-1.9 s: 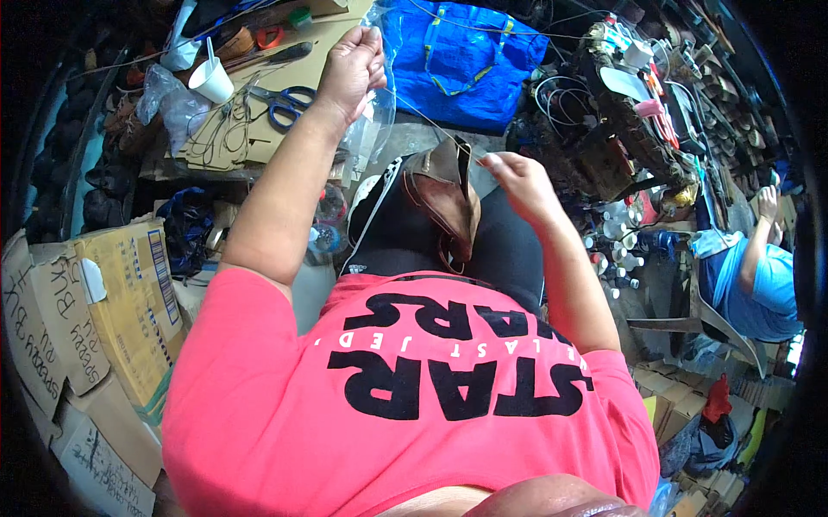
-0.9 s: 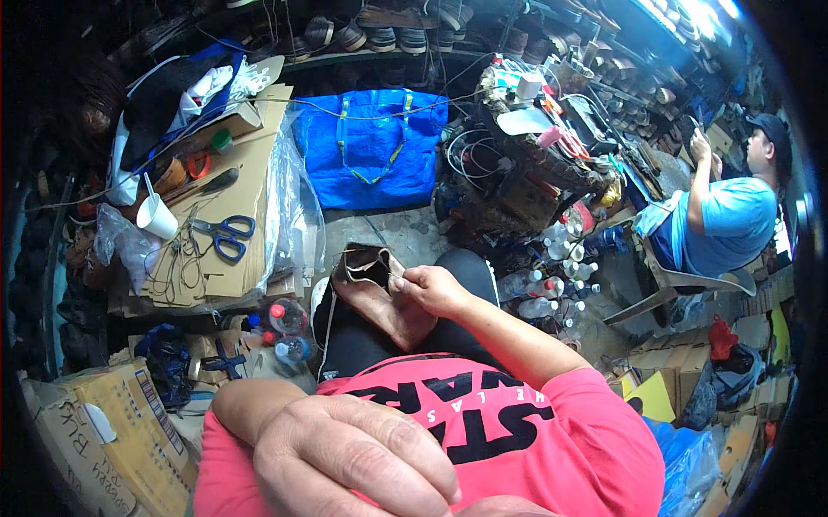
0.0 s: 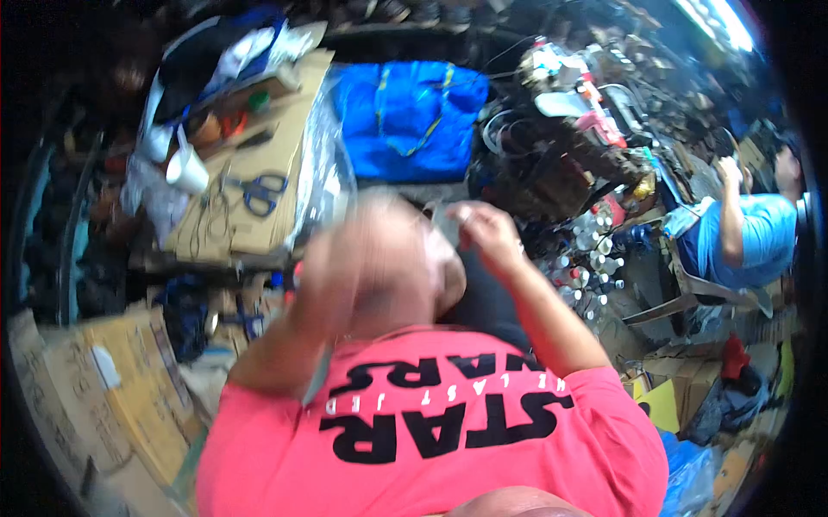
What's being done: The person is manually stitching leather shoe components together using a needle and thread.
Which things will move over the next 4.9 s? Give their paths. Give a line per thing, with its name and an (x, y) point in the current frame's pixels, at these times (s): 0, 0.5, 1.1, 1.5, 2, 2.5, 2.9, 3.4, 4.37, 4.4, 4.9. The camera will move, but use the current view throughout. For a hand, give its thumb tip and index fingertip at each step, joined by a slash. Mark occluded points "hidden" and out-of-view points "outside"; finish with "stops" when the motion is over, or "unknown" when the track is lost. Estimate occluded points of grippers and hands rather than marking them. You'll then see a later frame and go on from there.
brown leather shoe upper: (442, 269) (424, 263) (396, 263) (395, 249) (406, 264) stops
blue-handled scissors: (254, 190) (254, 190) (252, 189) (308, 154) (443, 189) (419, 208) (425, 223) (422, 224) (412, 222) (414, 225) (410, 217)
stitching thread: hidden (400, 215) (341, 241) (355, 219) (376, 189) hidden hidden hidden hidden hidden hidden
left hand: (423, 279)/(420, 245) (380, 188)/(389, 205) (341, 246)/(327, 239) (372, 219)/(380, 207) (364, 182)/(356, 185) (397, 194)/(390, 191) (413, 209)/(406, 207) (412, 216)/(405, 213) (411, 216)/(403, 217) (413, 219)/(405, 219) (365, 218)/(358, 223)
right hand: (457, 212)/(447, 215) (424, 117)/(415, 118) (272, 198)/(280, 179) (325, 162)/(331, 168) (475, 224)/(464, 172) (437, 231)/(441, 191) (434, 231)/(441, 201) (434, 237)/(440, 209) (432, 242)/(440, 215) stops

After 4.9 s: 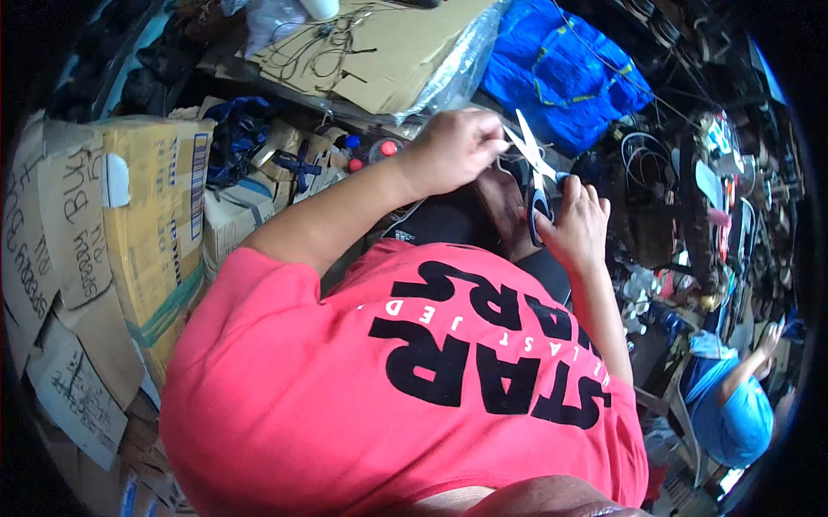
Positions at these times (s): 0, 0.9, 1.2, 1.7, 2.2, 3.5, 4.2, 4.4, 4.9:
blue-handled scissors: (538, 173) (538, 167) (526, 164) (516, 161) (510, 160) (632, 274) (594, 239) (589, 235) (555, 224)
stitching thread: hidden hidden hidden hidden hidden (491, 183) (491, 223) (487, 225) hidden
left hand: (504, 148)/(493, 147) (514, 188)/(506, 185) (509, 186)/(500, 185) (499, 186)/(491, 183) (493, 186)/(483, 185) (470, 170)/(463, 171) (482, 224)/(479, 222) (478, 226)/(476, 223) (411, 47)/(410, 46)
right hand: (534, 211)/(563, 191) (517, 202)/(549, 184) (507, 203)/(537, 179) (497, 202)/(525, 176) (489, 196)/(518, 179) (579, 279)/(553, 279) (577, 231)/(521, 244) (564, 235)/(522, 257) (553, 228)/(514, 236)

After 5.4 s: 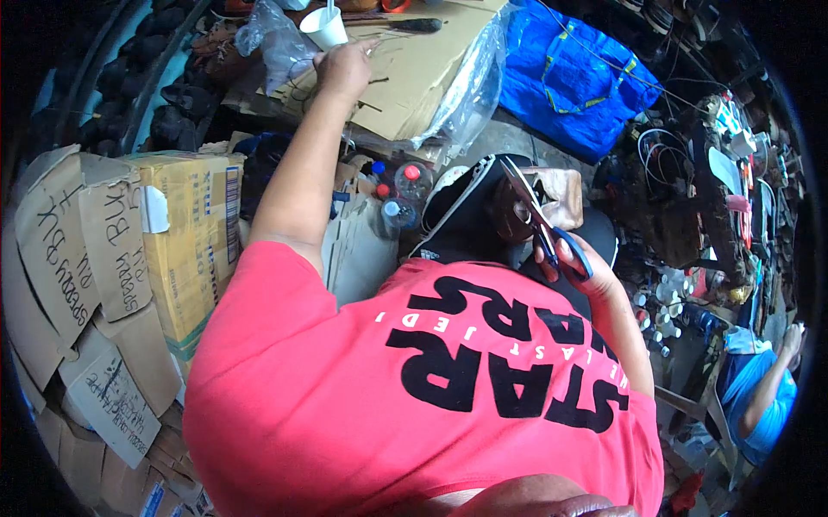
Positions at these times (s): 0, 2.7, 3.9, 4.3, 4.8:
brown leather shoe upper: (541, 202) (550, 200) (616, 381) (602, 383) (590, 386)
blue-handled scissors: (543, 225) (424, 61) stops
left hand: (376, 51)/(379, 42) (403, 49)/outside (462, 133)/(459, 126) stops
right hand: (564, 246)/(539, 255) (571, 251)/(561, 213) (591, 372)/(595, 376) (577, 372)/(579, 379) (555, 374)/(558, 380)

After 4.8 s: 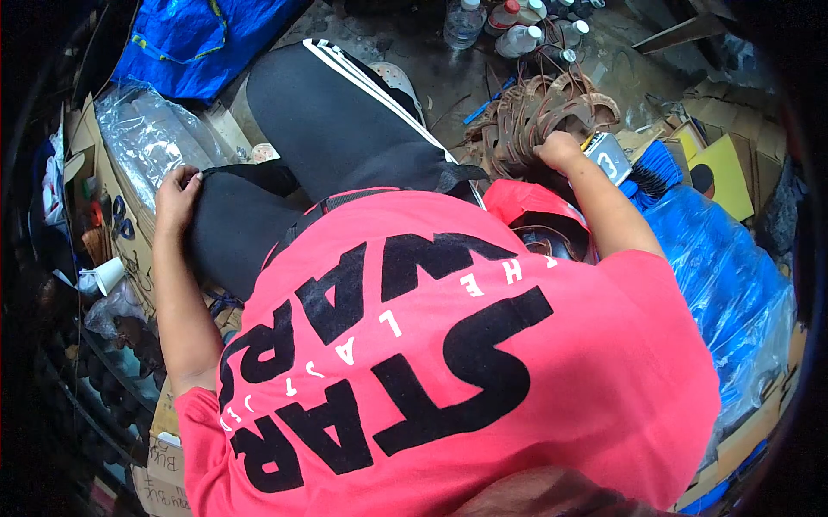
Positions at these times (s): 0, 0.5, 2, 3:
stack of brown leather uppers: (533, 123) (518, 118) (516, 122) (500, 146)
left hand: (197, 176)/(193, 172) (196, 179)/(193, 176) (195, 180)/(190, 176) (192, 202)/(188, 199)
right hand: (533, 149)/(548, 147) (517, 143)/(532, 143) (540, 141)/(551, 135) (469, 156)/(468, 173)

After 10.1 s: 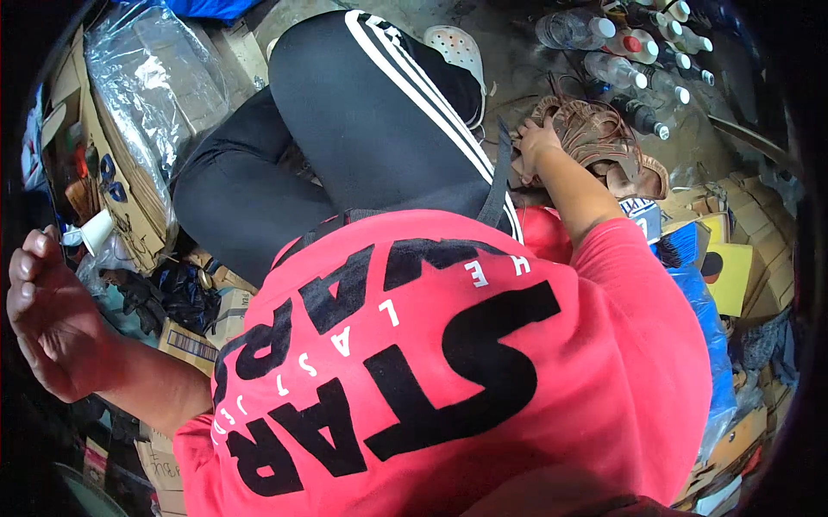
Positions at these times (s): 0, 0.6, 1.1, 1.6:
stack of brown leather uppers: (585, 145) (577, 145) (560, 145) (565, 148)
right hand: (529, 181)/(521, 146) (616, 123)/(624, 128) (625, 155)/(627, 145) (607, 212)/(617, 203)

